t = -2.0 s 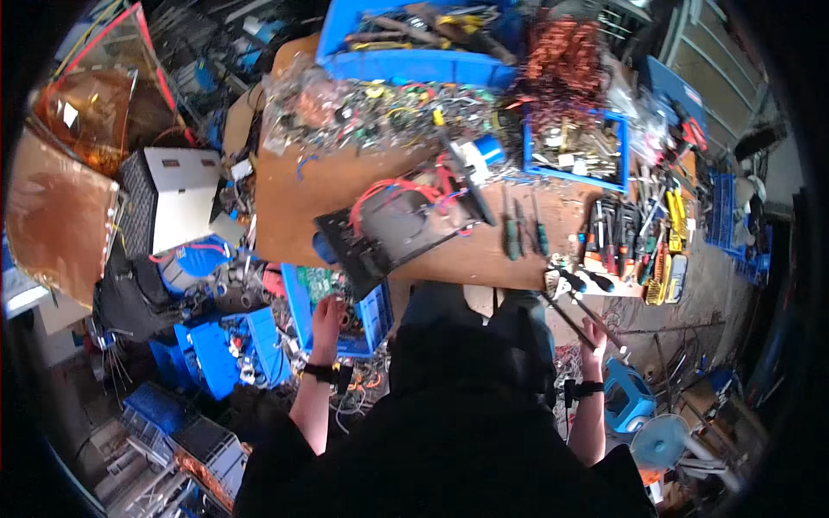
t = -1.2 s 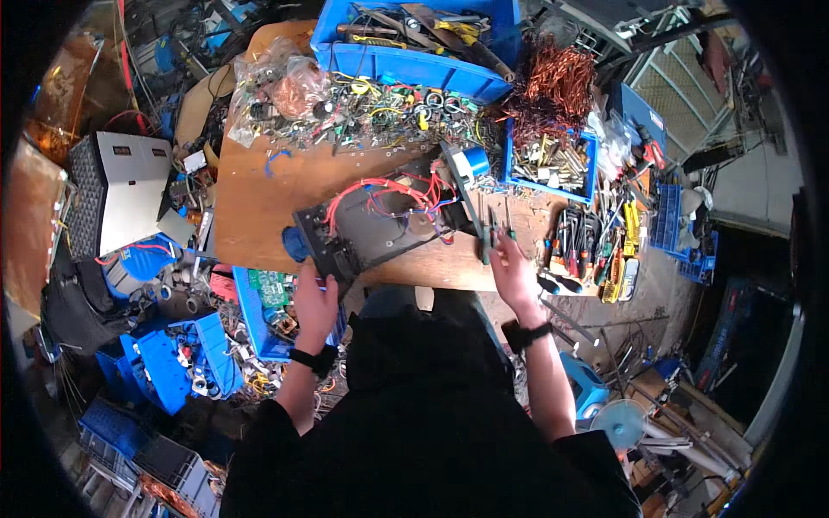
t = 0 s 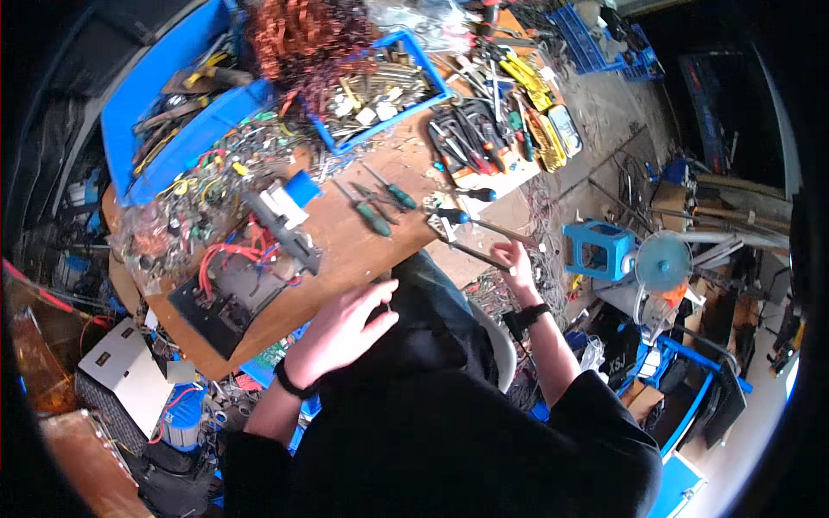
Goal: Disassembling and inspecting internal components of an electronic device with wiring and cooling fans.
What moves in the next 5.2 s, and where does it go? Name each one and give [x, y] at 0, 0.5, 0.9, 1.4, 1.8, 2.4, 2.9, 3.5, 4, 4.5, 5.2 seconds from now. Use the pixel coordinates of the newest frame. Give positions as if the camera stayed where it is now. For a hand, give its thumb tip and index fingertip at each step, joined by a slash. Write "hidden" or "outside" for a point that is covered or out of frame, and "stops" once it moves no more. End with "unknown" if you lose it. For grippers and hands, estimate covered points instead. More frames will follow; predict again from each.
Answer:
left hand: [393, 317]/[392, 285] [466, 229]/[461, 211] [458, 227]/[456, 211] [457, 229]/[455, 211] [454, 227]/[448, 208] [450, 233]/[444, 213] [456, 228]/[456, 213] [454, 227]/[454, 212] [456, 229]/[456, 214] [417, 230]/[410, 221] [424, 249]/[422, 245]
right hand: [493, 252]/[501, 237] [486, 232]/[490, 229] [446, 270]/[457, 268] [449, 258]/[458, 257] [453, 254]/[462, 254] [453, 259]/[453, 258] [447, 244]/[439, 244] [441, 248]/[445, 234] [450, 250]/[456, 227] [443, 256]/[448, 230] [443, 256]/[447, 230]

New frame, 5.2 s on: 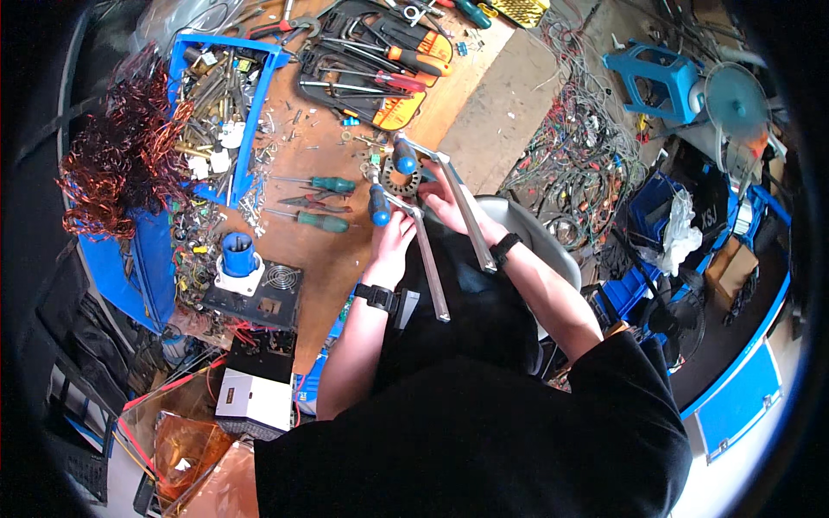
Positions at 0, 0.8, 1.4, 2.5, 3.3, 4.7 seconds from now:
left hand: [401, 210]/[403, 198] [398, 325]/[399, 320] [416, 283]/[415, 275] [393, 250]/[387, 242] [357, 233]/[343, 233] [283, 379]/[292, 374]
right hand: [432, 200]/[425, 163] [533, 227]/[545, 215] [552, 231]/[564, 211] [537, 208]/[551, 203] [424, 152]/[438, 152] [288, 308]/[298, 295]

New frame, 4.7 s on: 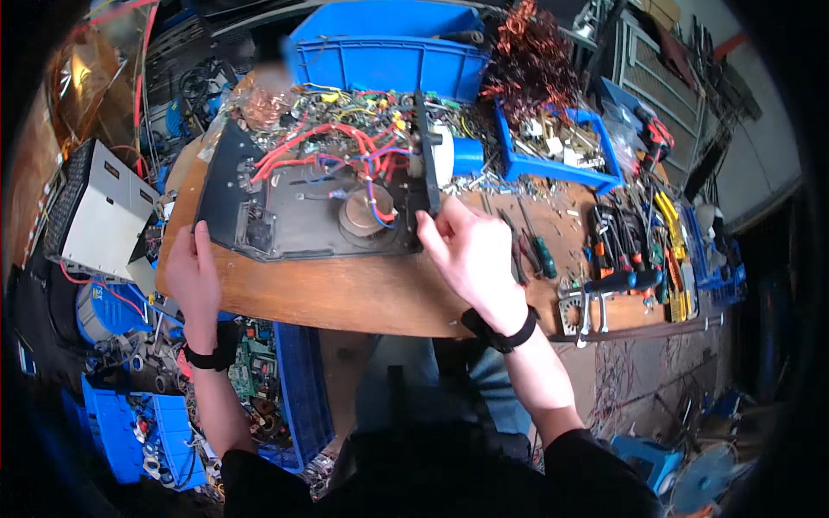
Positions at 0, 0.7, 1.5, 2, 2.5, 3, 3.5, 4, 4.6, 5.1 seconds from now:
black metal device chassis with red wiring and blue sockets: [321, 194] [337, 236] [393, 233] [391, 230] [404, 227] [420, 231] [393, 236] [404, 226] [402, 206] [406, 203]
left hand: [203, 223]/[202, 247] [196, 269]/[198, 290] [387, 285]/[388, 252] [456, 240]/[460, 220] [451, 237]/[454, 225] [453, 235]/[454, 227] [449, 234]/[454, 221] [449, 244]/[453, 229] [447, 257]/[454, 241] [446, 253]/[449, 228]
right hand: [424, 218]/[451, 234] [441, 275]/[473, 289] [503, 308]/[517, 289] [463, 333]/[501, 313] [460, 330]/[491, 310] [469, 331]/[492, 314] [496, 319]/[507, 306] [477, 328]/[502, 288] [469, 338]/[505, 331] [485, 340]/[496, 338]

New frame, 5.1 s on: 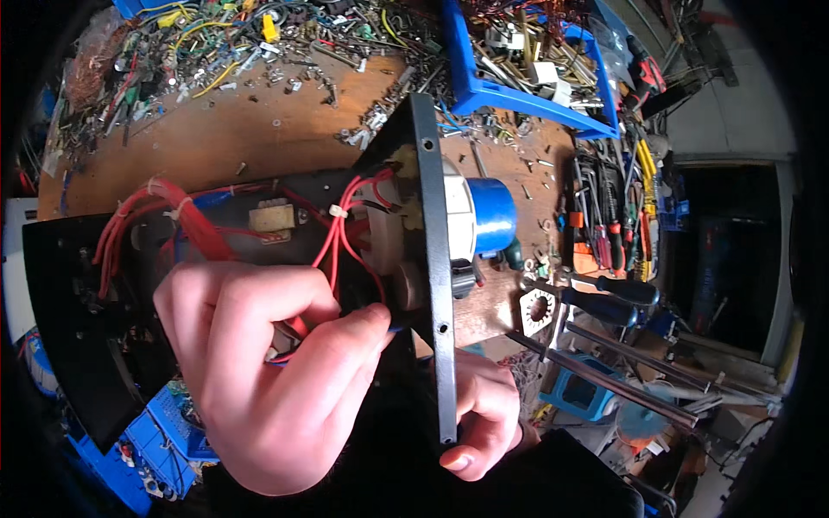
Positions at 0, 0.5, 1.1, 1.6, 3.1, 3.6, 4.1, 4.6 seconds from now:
black metal device chassis with red wiring and blue sockets: [253, 278] [253, 287] [287, 314] [292, 310] [286, 301] [288, 294] [245, 317] [176, 343]
left hand: [356, 342]/[357, 319] [375, 362]/[377, 335] [347, 357]/[359, 326] [353, 353]/[352, 323] [341, 352]/[365, 329] [340, 352]/[360, 329] [374, 361]/[378, 329] [99, 428]/[73, 412]
right hand: [437, 468]/[449, 429] [427, 461]/[452, 424] [471, 287]/[460, 244] [464, 293]/[474, 246] [458, 287]/[452, 247] [461, 288]/[453, 244] [467, 284]/[464, 237] [459, 458]/[486, 405]

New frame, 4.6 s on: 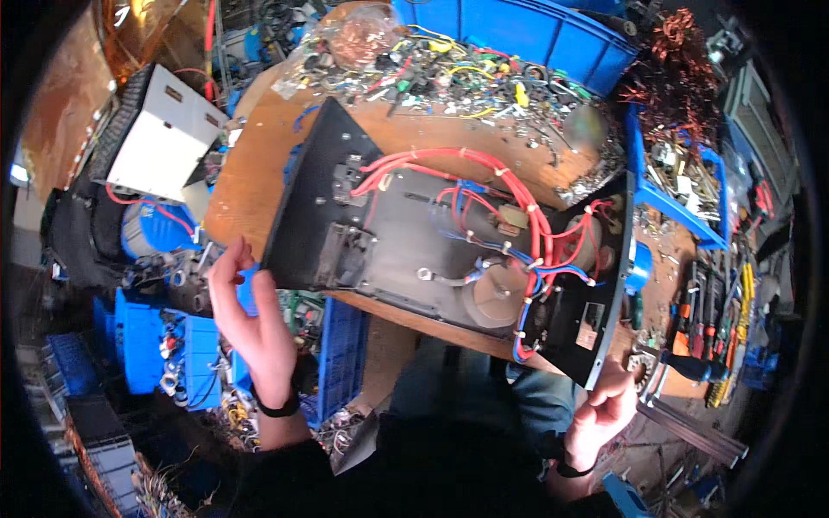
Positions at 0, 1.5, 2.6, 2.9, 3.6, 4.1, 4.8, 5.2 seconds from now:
black metal device chassis with red wiring and blue sockets: [440, 240] [431, 224] [444, 217] [456, 260] [457, 290] [454, 296] [453, 291] [450, 288]
large screwdriver with dark green handle: hidden hidden [637, 390] [600, 407] [421, 371] [394, 361] [392, 361] [361, 364]
left hand: [257, 271]/[238, 243] [239, 248]/[240, 226] [247, 245]/[256, 250] [275, 317]/[279, 318] [310, 307]/[315, 281] [319, 306]/[328, 273] [322, 306]/[331, 270] [325, 304]/[335, 278]
right hand: [576, 419]/[597, 403] [572, 380]/[581, 383] [629, 430]/[609, 397] [606, 453]/[567, 415] [425, 417]/[448, 378] [397, 403]/[413, 369] [398, 405]/[409, 370] [355, 415]/[369, 368]

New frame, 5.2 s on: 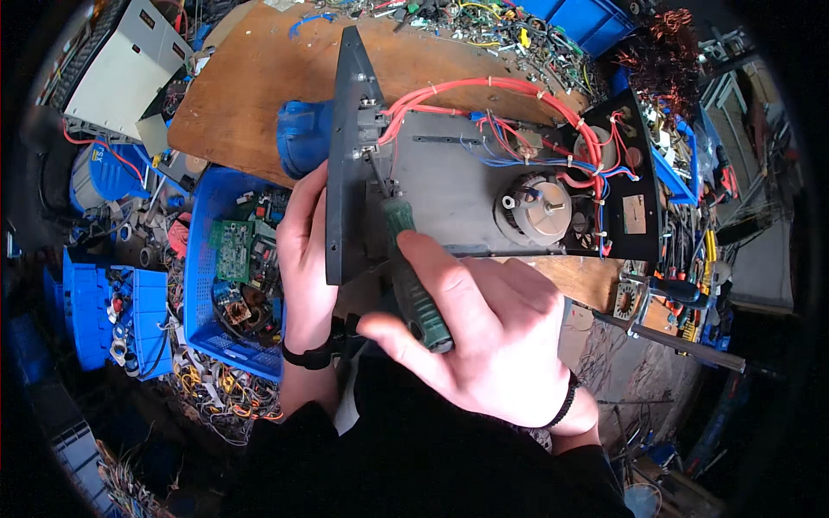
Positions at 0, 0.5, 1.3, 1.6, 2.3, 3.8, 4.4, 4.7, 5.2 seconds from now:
black metal device chassis with red wiring and blue sockets: [477, 179] [484, 178] [483, 178] [485, 179] [486, 179] [489, 177] stops
large screwdriver with dark green handle: [403, 242] [378, 242] [388, 230] [393, 233] [394, 232] [416, 223] stops
left hand: [328, 195]/[340, 168] [328, 191]/[345, 168] [330, 202]/[353, 186] [336, 200]/[339, 166] [357, 287]/[355, 273] [338, 299]/[327, 268] stops
right hand: [386, 322]/[420, 242] [371, 306]/[376, 268] [368, 327]/[392, 259] [394, 322]/[403, 276] [386, 310]/[406, 276] [406, 296]/[427, 258] [399, 310]/[420, 272] [411, 314]/[426, 278] [416, 307]/[436, 271]

